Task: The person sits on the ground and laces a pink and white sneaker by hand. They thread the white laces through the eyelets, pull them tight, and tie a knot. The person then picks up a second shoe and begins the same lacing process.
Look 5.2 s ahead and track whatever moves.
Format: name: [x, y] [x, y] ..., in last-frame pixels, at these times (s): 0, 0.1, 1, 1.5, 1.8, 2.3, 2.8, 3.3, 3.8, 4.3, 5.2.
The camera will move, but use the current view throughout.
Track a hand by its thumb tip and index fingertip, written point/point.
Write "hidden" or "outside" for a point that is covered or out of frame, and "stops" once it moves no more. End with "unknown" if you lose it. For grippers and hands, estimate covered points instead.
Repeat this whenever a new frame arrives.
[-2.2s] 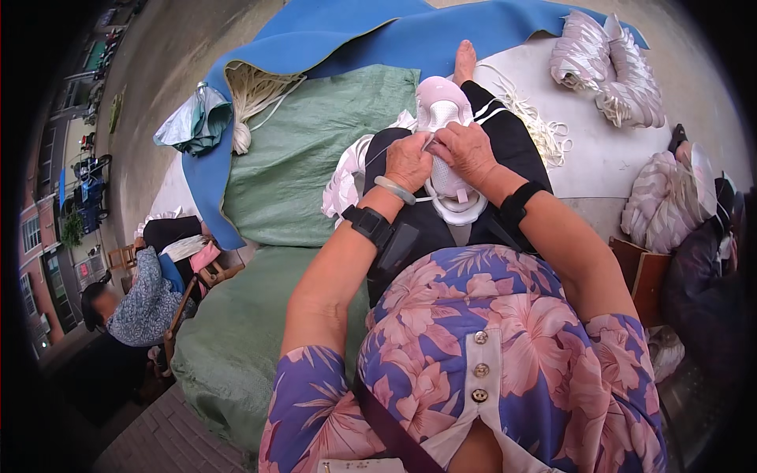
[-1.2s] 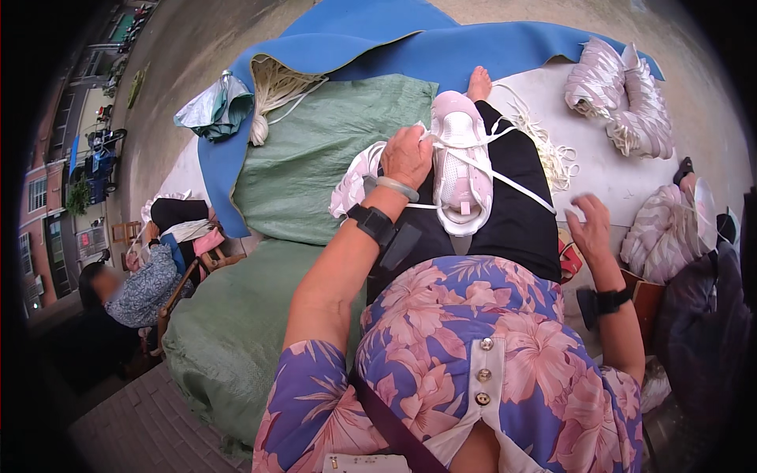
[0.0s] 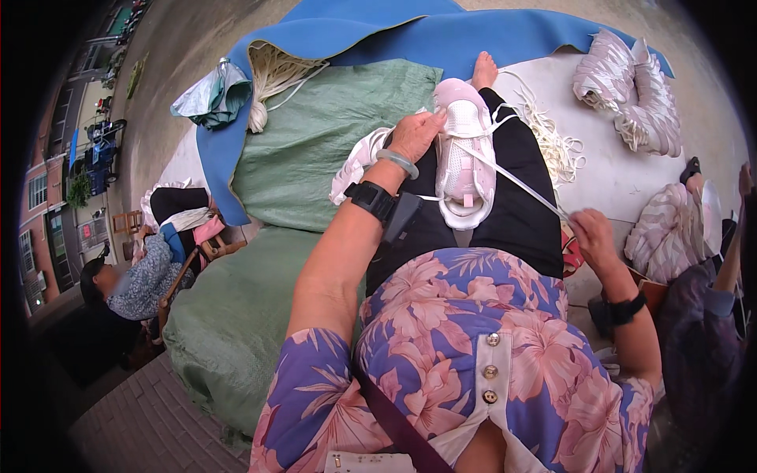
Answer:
white shoelace: [475, 153] [475, 153] [459, 141] [463, 145] [473, 141] [474, 143] [473, 141] [478, 141] [432, 146] [467, 141] [469, 141]
left hand: [444, 114]/[440, 132] [442, 115]/[438, 131] [446, 163]/[434, 153] [442, 161]/[432, 157] [465, 144]/[464, 142] [465, 148]/[462, 147] [467, 152]/[458, 151] [469, 151]/[459, 154] [253, 225]/[247, 234] [440, 151]/[426, 144] [457, 161]/[447, 157]
right hand: [573, 223]/[575, 219] [579, 232]/[581, 227] [462, 144]/[471, 145] [483, 177]/[493, 170] [462, 167]/[483, 138] [479, 162]/[485, 139] [476, 160]/[479, 145] [482, 159]/[490, 140] [472, 162]/[501, 127] [487, 133]/[488, 134] [488, 128]/[493, 125]

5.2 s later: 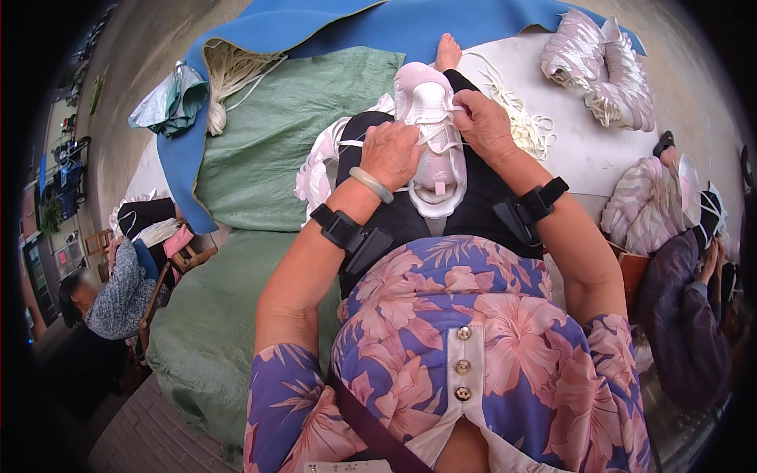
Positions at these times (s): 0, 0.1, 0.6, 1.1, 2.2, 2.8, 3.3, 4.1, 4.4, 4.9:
left hand: [423, 148]/[412, 145] [423, 147]/[413, 144] [422, 144]/[415, 143] [424, 146]/[416, 146] [425, 144]/[419, 145] [382, 156]/[382, 160] [368, 192]/[365, 196] [332, 185]/[331, 188] [327, 184]/[327, 186] [294, 201]/[288, 203]
right hand: [454, 112]/[459, 108] [459, 114]/[462, 111] [451, 101]/[452, 106] [441, 111]/[456, 119] [446, 118]/[455, 126] [457, 107]/[460, 122] [440, 115]/[444, 123] [454, 157]/[463, 136] [457, 158]/[463, 136] [566, 162]/[566, 157]

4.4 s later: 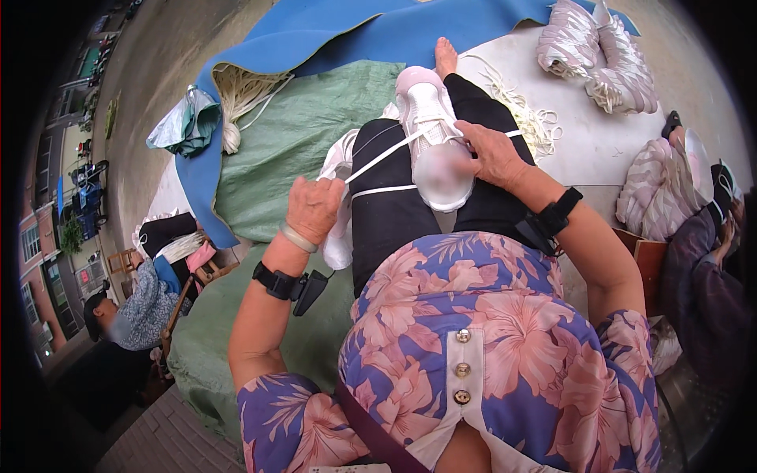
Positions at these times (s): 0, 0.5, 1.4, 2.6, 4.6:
white shoelace: [423, 130] [426, 130] [406, 137] [427, 142] [425, 132]
left hand: [334, 190]/[334, 192] [306, 209]/[301, 212] [212, 203]/[213, 199] [427, 159]/[412, 105] [259, 188]/[245, 172]
right hand: [457, 156]/[462, 134] [568, 149]/[567, 144] [673, 142]/[673, 138] [436, 142]/[422, 149] [538, 86]/[542, 82]

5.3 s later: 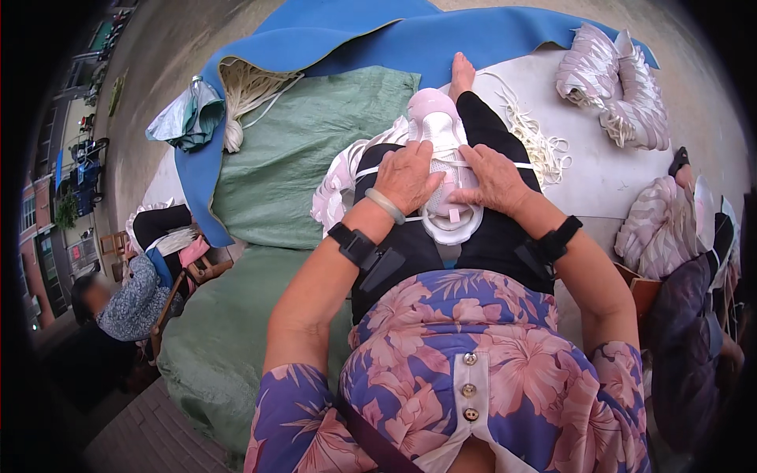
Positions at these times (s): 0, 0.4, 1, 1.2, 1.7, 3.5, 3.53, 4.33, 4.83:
left hand: [439, 175]/[430, 147] [427, 173]/[426, 162] [435, 169]/[429, 167] [433, 151]/[430, 151] [373, 202]/[374, 201] [396, 141]/[404, 156] [396, 142]/[404, 157] [410, 175]/[410, 174] [399, 163]/[396, 155]
right hand: [460, 190]/[468, 158] [477, 171]/[480, 169] [470, 186]/[468, 177] [469, 187]/[462, 173] [500, 180]/[495, 172] [458, 150]/[458, 146] [459, 154]/[459, 149] [458, 163]/[460, 157] [449, 178]/[470, 173]

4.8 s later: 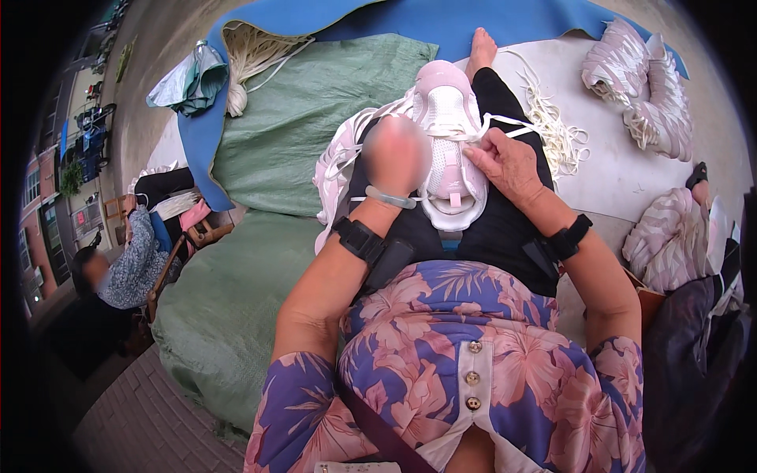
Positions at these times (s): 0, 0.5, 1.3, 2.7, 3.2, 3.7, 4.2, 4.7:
white shoelace: [451, 135] [451, 133] [437, 140] [445, 139] [453, 149] [461, 143] [469, 146] [433, 146]
left hand: [414, 133]/[411, 123] [431, 136]/[417, 128] [431, 158]/[432, 139] [406, 129]/[406, 123] [426, 149]/[427, 132] [450, 149]/[447, 143] [449, 152]/[446, 149] [238, 231]/[236, 225]
right hand: [466, 154]/[489, 151] [460, 190]/[488, 166] [443, 145]/[445, 142] [493, 191]/[496, 187] [508, 209]/[528, 185] [467, 171]/[474, 143] [471, 177]/[486, 143] [459, 175]/[493, 127]

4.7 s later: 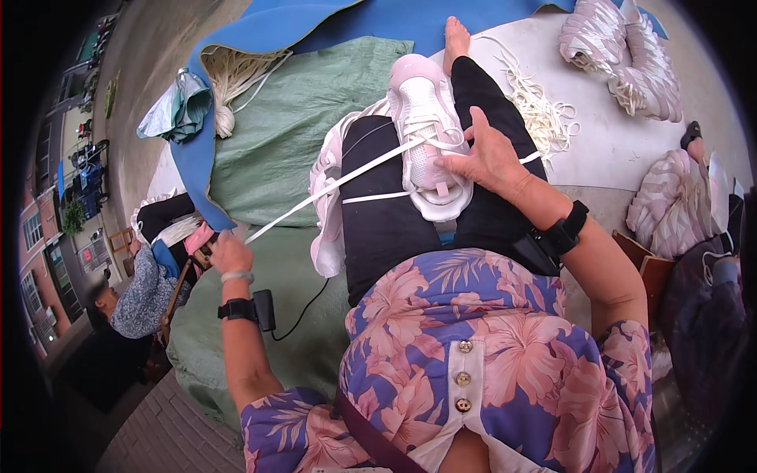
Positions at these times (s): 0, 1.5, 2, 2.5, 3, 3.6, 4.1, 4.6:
white shoelace: [420, 140] [430, 135] [427, 142] [430, 139] [438, 134] [429, 129] stops
left hand: [240, 247]/[237, 241] [408, 164]/[401, 164] [395, 184]/[389, 187] [351, 197]/[349, 196] [334, 190]/[335, 176] [266, 195]/[265, 192] [232, 228]/[229, 233] [225, 248]/[222, 247]
right hand: [444, 161]/[473, 110] [452, 125]/[461, 140] [445, 129]/[458, 123] [473, 149]/[479, 146] [514, 149]/[518, 149] [495, 236]/[503, 231] [612, 166]/[608, 155] [456, 29]/[461, 15]

